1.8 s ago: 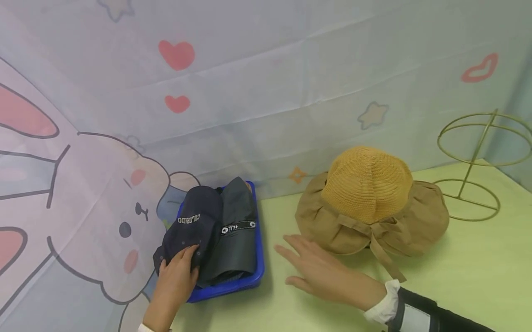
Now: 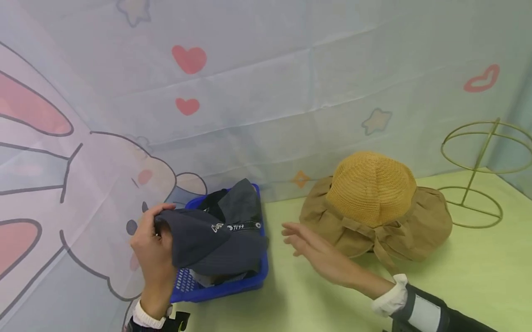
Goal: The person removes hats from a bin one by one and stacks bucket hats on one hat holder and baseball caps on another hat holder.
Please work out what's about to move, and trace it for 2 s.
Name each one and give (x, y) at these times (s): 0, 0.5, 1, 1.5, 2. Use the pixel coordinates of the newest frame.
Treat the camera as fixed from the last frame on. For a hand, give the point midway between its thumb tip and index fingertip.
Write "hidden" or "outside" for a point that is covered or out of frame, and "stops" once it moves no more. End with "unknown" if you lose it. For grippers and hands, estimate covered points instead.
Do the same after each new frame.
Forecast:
navy COLORADO baseball cap: (208, 240) (256, 217) (264, 202) (270, 208) (292, 204)
left hand: (180, 207) (224, 188) (236, 189) (223, 178) (250, 182)
right hand: (291, 226) (299, 216) (308, 207) (324, 204) (332, 199)

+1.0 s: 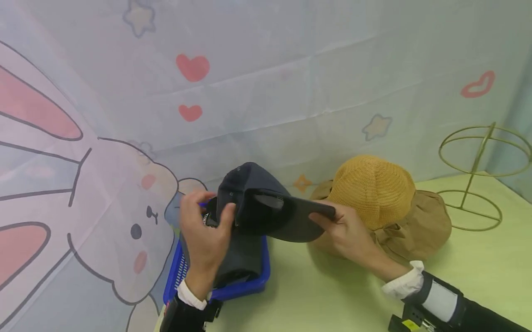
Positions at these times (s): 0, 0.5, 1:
navy COLORADO baseball cap: (266, 205) (272, 211) (294, 206)
left hand: (239, 192) (226, 182) (252, 185)
right hand: (309, 210) (325, 206) (333, 202)

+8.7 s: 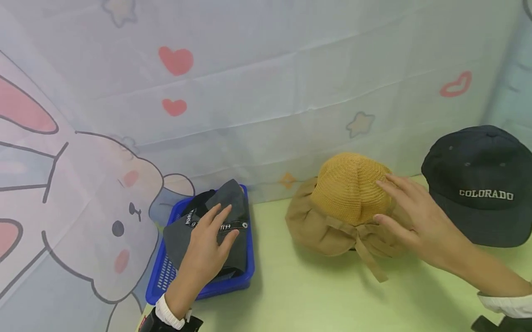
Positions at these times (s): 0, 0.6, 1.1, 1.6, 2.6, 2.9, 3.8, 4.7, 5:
gray bucket hat with lettered band: (223, 231) (223, 231) (213, 235) (212, 235) (205, 229) (205, 219) (221, 179) (213, 192) (212, 179)

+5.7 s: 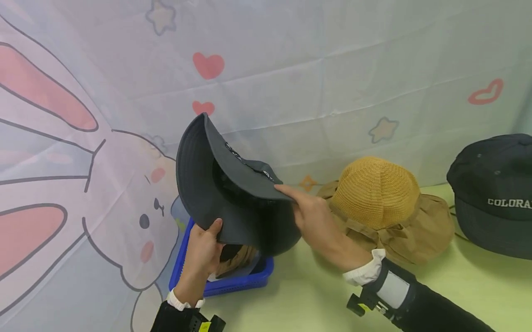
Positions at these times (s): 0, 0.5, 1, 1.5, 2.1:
gray bucket hat with lettered band: (234, 192) (234, 188) (248, 203) (259, 208) (268, 237)
left hand: (233, 210) (220, 211) (215, 232) (205, 223) (238, 184)
right hand: (289, 190) (297, 178) (315, 168) (319, 166) (316, 177)

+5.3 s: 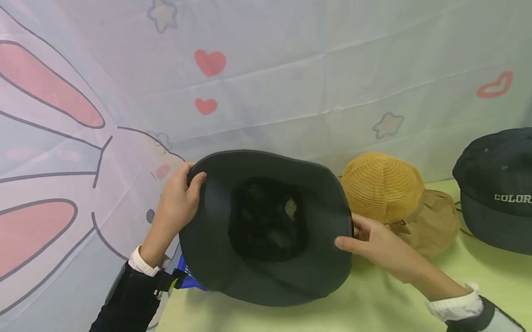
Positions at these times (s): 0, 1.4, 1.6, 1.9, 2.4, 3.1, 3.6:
gray bucket hat with lettered band: (267, 224) (276, 205) (281, 206) (284, 210) (287, 187) (296, 206) (293, 206)
left hand: (217, 173) (215, 180) (220, 182) (227, 180) (232, 172) (241, 180) (239, 179)
right hand: (334, 220) (348, 227) (348, 234) (346, 225) unknown

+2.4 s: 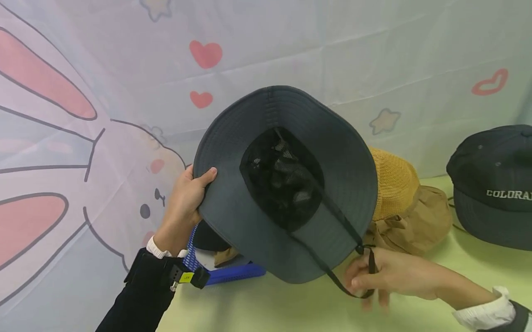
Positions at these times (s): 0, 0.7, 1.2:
gray bucket hat with lettered band: (284, 183) (293, 201) (290, 201)
left hand: (228, 167) (237, 175) (235, 175)

